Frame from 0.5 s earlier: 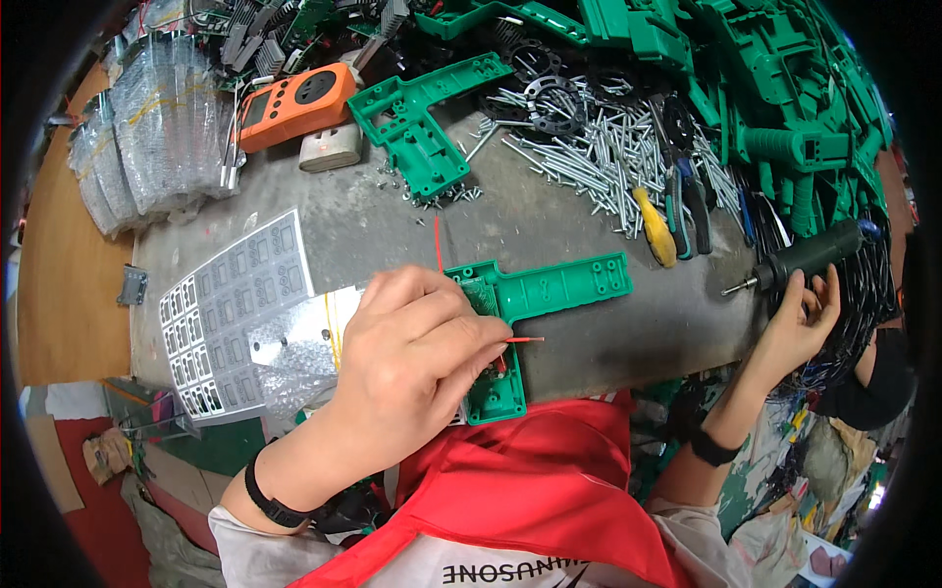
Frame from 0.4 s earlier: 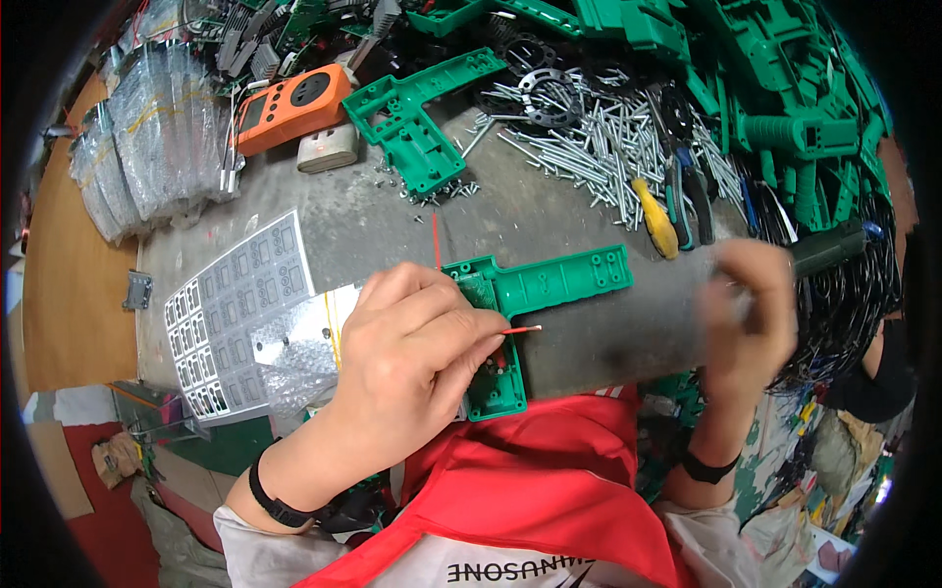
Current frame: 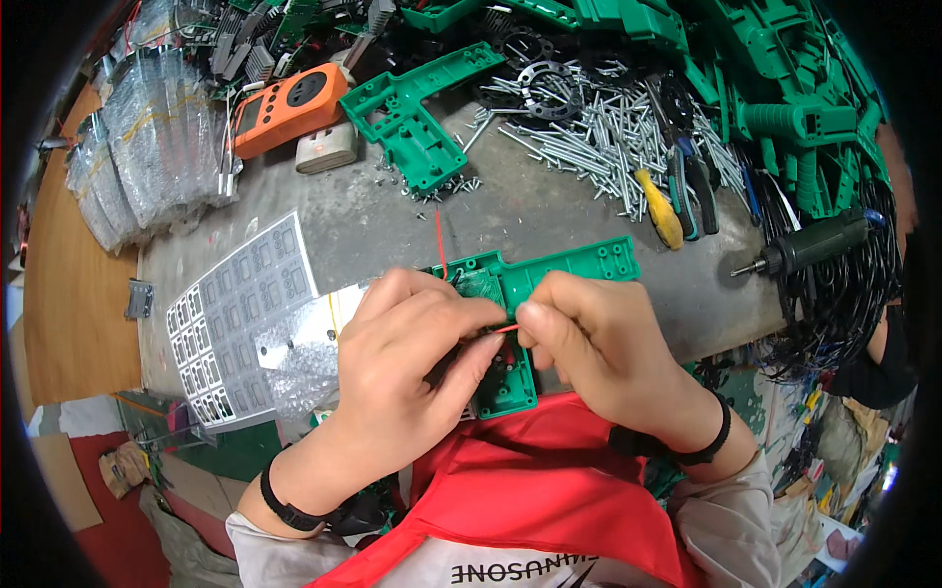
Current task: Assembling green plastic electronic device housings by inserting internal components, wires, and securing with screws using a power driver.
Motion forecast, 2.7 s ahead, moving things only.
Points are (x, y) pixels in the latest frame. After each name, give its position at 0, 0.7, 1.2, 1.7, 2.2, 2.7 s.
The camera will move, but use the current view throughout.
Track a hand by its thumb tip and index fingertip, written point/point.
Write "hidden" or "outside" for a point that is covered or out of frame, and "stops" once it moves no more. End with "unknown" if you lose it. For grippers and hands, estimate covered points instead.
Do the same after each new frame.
thin red wire: (505, 329) (507, 342) (508, 349) (462, 366) (462, 369) hidden
left hand: (488, 342)/(491, 321) (470, 347)/(482, 333) (471, 355)/(479, 341) (421, 386)/(450, 364) (428, 396)/(451, 363) (367, 384)/(372, 368)
right hand: (522, 319)/(538, 343) (520, 316)/(530, 332) (515, 355)/(529, 339) (550, 339)/(570, 343) (543, 356)/(563, 355) (604, 364)/(630, 366)

